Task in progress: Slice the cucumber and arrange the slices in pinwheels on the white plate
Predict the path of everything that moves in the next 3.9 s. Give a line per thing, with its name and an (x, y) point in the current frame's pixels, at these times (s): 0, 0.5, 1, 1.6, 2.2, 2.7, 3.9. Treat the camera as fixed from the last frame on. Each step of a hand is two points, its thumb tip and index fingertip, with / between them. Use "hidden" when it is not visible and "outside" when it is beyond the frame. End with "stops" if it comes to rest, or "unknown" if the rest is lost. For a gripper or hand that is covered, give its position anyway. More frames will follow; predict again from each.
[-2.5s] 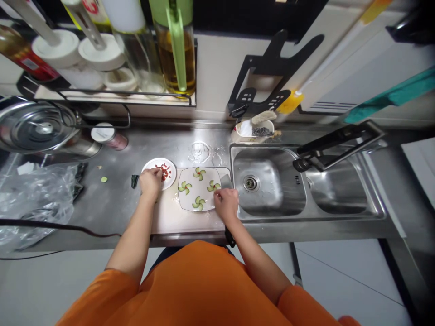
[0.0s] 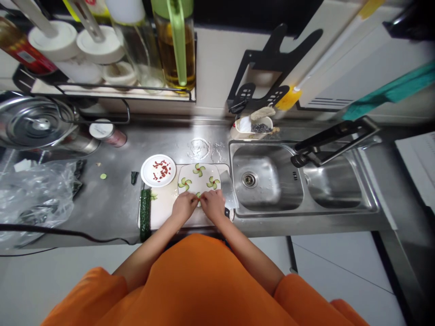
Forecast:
left hand: (196, 199)/(197, 201) (196, 200)/(198, 201) (196, 200)/(198, 200) (186, 196)/(187, 195) (180, 196)/(179, 192) (185, 196)/(183, 192) (182, 195)/(181, 190)
right hand: (202, 197)/(202, 199) (203, 198)/(202, 198) (204, 198)/(202, 199) (208, 198)/(206, 198) (220, 196)/(221, 188) (221, 196)/(220, 188) (211, 192)/(214, 185)

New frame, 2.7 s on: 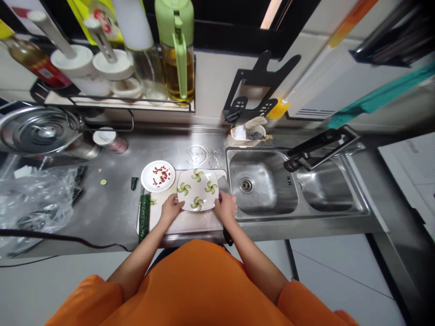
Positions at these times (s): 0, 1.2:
right hand: (218, 200)/(218, 192) (209, 196)/(211, 189)

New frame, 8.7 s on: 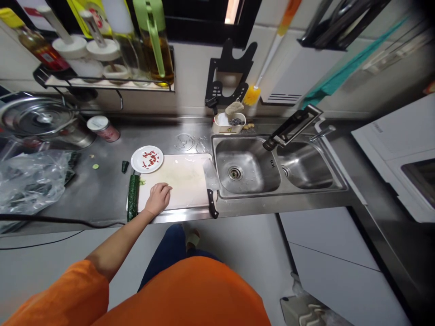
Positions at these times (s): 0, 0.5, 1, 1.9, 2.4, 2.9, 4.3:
empty white square plate: hidden hidden (217, 170) (185, 139) stops
dark green cucumber: (133, 197) (133, 197) (133, 197) (133, 197) (133, 197) (133, 197) (144, 189)
black-handled kitchen knife: (212, 189) (212, 189) (212, 189) (212, 189) (212, 189) (212, 189) (211, 179)
left hand: (168, 192)/(172, 189) (169, 192)/(172, 189) (170, 192)/(174, 188) (169, 193)/(175, 189) (169, 192)/(174, 189) (169, 191)/(174, 188) (149, 189)/(145, 181)

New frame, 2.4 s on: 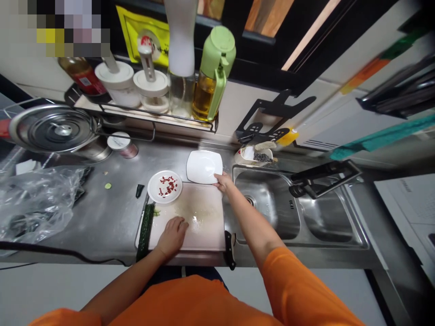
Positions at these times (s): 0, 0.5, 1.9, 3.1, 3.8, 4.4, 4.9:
dark green cucumber: (145, 231) (145, 231) (157, 226) (186, 229) (182, 230) stops
black-handled kitchen knife: (228, 230) (228, 230) (229, 221) (209, 218) (211, 220) (210, 223) (213, 231)
left hand: (182, 229)/(187, 225) (182, 229)/(187, 224) (163, 227)/(159, 215) (197, 224)/(200, 213) (195, 226)/(199, 216) stops
right hand: (214, 174)/(215, 171) (213, 175)/(218, 174) (229, 235)/(231, 224) (212, 235)/(208, 224) (216, 233)/(211, 226) (220, 239)/(213, 233) (223, 250)/(216, 242)

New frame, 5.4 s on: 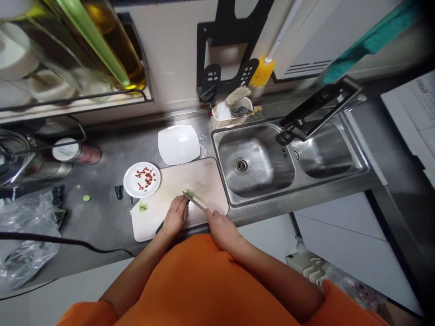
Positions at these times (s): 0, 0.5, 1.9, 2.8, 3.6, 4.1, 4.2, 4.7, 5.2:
black-handled kitchen knife: (200, 206) (201, 205) (194, 195) (201, 206) (195, 199) (194, 196) (197, 196) (199, 204) (199, 204)
right hand: (216, 221)/(208, 216) (214, 218)/(208, 215) (205, 206)/(198, 202) (217, 220)/(208, 216) (208, 210)/(201, 207) (206, 206)/(199, 201) (209, 208)/(202, 202) (213, 216)/(207, 213) (213, 216)/(207, 214)

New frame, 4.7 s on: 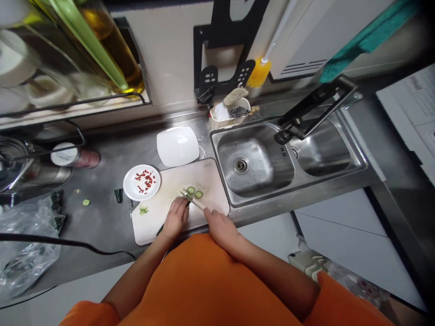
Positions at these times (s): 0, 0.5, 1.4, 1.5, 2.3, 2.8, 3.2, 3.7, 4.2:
black-handled kitchen knife: (200, 206) (200, 205) (191, 198) (192, 197) (200, 207) (195, 201) (191, 197) (198, 206) (199, 206)
right hand: (214, 217)/(207, 215) (214, 217)/(208, 216) (202, 205)/(196, 203) (204, 205)/(198, 203) (214, 218)/(207, 216) (208, 211)/(202, 210) (202, 205)/(196, 203) (212, 216)/(206, 215) (212, 217)/(206, 216)

